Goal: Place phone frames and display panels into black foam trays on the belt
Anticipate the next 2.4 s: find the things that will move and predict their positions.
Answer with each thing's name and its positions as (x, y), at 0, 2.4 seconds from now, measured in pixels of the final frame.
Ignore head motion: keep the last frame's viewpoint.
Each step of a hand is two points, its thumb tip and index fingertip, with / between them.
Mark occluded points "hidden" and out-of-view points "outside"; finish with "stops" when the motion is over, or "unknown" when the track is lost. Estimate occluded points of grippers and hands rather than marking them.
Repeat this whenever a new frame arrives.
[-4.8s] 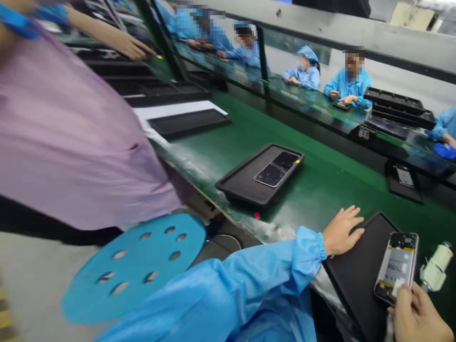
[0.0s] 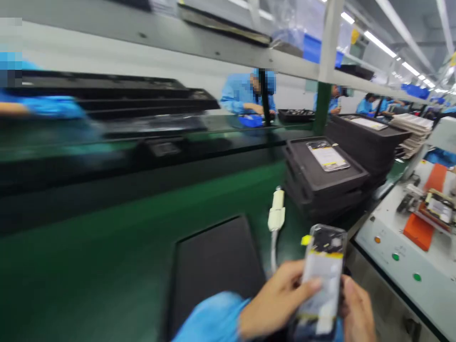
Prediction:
right hand: (342, 283)/(329, 276) (328, 257)/(328, 248)

